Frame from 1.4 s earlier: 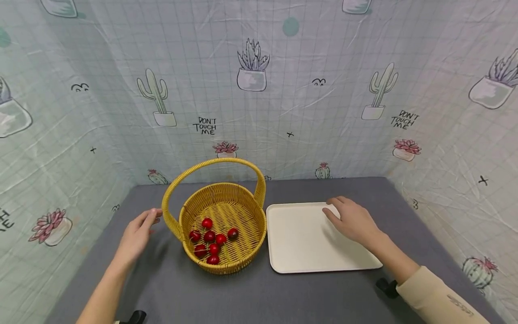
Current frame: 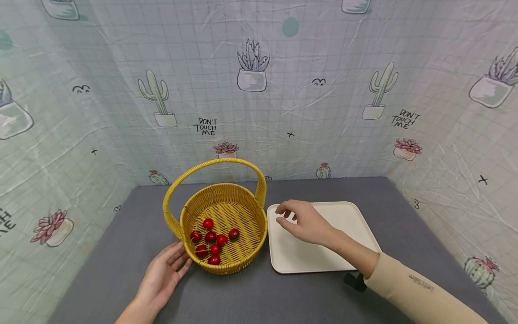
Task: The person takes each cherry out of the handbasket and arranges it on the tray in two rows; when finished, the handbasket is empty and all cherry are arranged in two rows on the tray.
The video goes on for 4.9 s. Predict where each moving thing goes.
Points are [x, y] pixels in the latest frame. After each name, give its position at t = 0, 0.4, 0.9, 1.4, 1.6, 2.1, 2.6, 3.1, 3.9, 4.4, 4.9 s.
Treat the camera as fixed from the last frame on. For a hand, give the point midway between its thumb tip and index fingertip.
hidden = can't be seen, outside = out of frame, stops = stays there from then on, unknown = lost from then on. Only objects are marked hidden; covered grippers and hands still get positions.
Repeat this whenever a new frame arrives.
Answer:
dark red cherry: [234, 234] [234, 234] [234, 234] [234, 234] [234, 234] [234, 235] [233, 236] [234, 233] [251, 224] [275, 216] [291, 216]
left hand: [179, 240] [182, 245] [183, 246] stops
right hand: [275, 219] [262, 216] [244, 222] [234, 230] [231, 232] [230, 235] [228, 240] [227, 237] [246, 229] [272, 220] [288, 220]

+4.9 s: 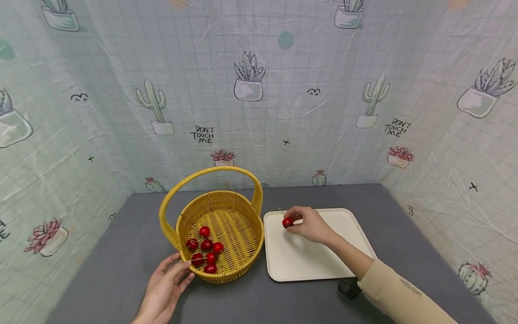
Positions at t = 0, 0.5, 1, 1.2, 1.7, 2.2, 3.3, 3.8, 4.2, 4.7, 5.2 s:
right hand: [284, 226] [283, 232] [283, 232] [283, 232] [286, 230] [286, 225] [250, 231] [236, 238] [234, 243] [228, 248] [219, 249]

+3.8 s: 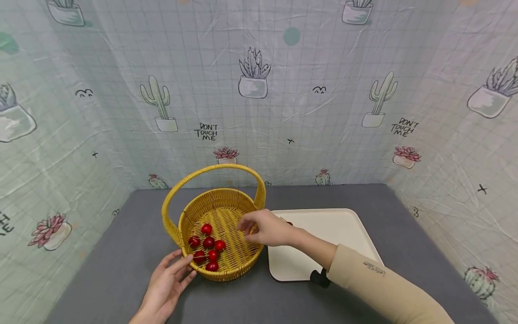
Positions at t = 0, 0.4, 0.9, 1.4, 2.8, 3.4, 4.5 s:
red cherry: [220, 246] [220, 246] [220, 246] [220, 246] [220, 244] [223, 238] [249, 229]
right hand: [238, 237] [237, 241] [230, 246] [222, 247] [216, 247] [218, 240] [244, 232]

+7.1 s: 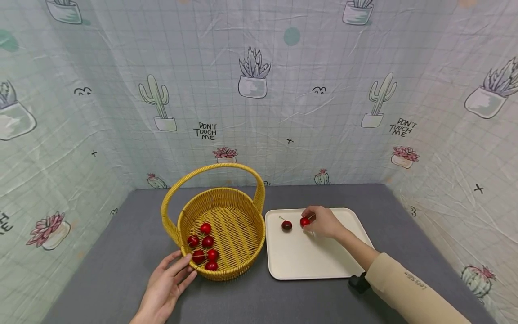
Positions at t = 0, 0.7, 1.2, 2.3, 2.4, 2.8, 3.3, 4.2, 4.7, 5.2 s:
red cherry: [213, 255] [213, 255] [213, 255] [213, 255] [213, 255] [213, 255] [213, 255] [212, 255] [213, 250] [221, 241]
right hand: [302, 225] [299, 217] [282, 218] [244, 227] [241, 230] [229, 243] [216, 253] [208, 255] [209, 252] [217, 244]

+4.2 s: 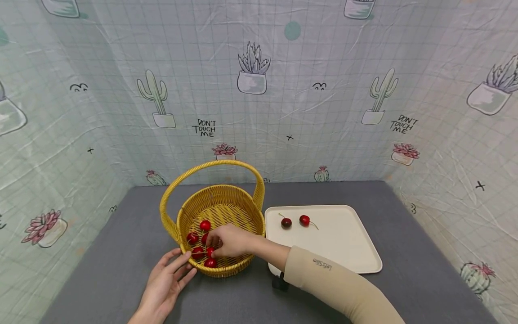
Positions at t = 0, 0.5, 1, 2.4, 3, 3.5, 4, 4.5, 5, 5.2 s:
red cherry: [211, 252] [212, 248] [220, 239] [245, 230] [266, 224] [286, 219] [305, 218] [318, 217] [323, 217] [324, 218]
right hand: [207, 253] [208, 249] [217, 241] [240, 232] [262, 226] [283, 220] [302, 218] [314, 216] [321, 217] [322, 218]

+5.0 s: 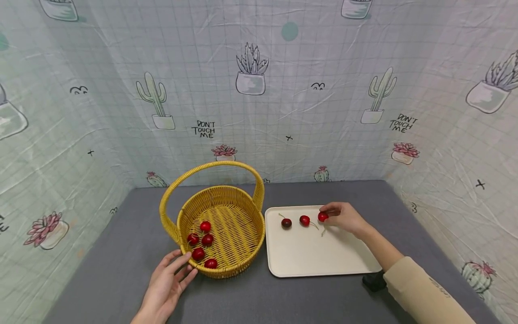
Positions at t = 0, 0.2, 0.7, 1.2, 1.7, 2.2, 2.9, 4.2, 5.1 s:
red cherry: [206, 227] [206, 227] [206, 227] [206, 227] [206, 227] [206, 227] [206, 227] [205, 226] [211, 236]
right hand: [321, 217] [322, 218] [322, 219] [322, 211] [301, 208] [271, 217] [235, 225] [202, 227] [206, 237]

